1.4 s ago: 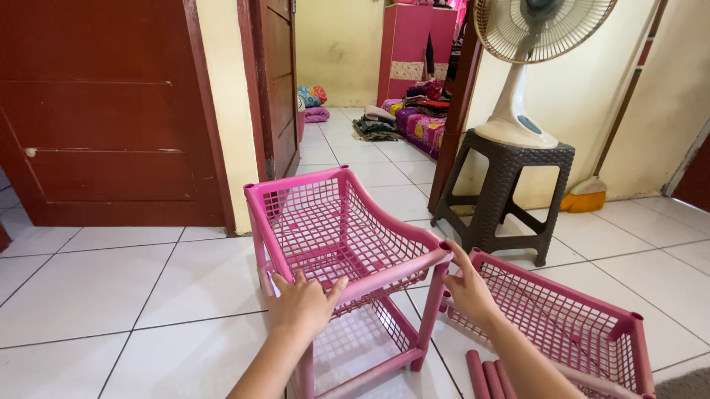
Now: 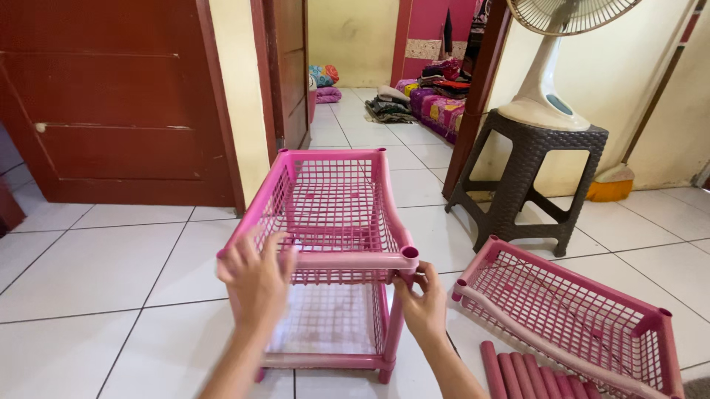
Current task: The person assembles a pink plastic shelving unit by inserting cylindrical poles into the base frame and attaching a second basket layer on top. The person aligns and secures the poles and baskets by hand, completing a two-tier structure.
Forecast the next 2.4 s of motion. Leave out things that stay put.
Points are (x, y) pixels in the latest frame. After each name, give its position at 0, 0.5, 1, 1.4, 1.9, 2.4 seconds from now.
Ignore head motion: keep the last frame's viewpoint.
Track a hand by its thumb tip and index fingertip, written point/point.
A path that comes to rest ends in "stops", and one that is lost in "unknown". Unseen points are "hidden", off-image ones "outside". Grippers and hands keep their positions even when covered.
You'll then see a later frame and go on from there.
pink two-tier plastic basket rack: (325, 253) (321, 251) (321, 252) (340, 258) (346, 252) (339, 261)
left hand: (293, 254)/(282, 248) (410, 303)/(392, 310) (408, 320)/(391, 304) (359, 353)/(360, 332) (278, 288)/(269, 252) (330, 276)/(327, 256)
right hand: (397, 280)/(406, 266) (409, 265)/(402, 253) (407, 272)/(402, 261) (385, 276)/(376, 254) (466, 302)/(484, 265) (474, 301)/(489, 273)

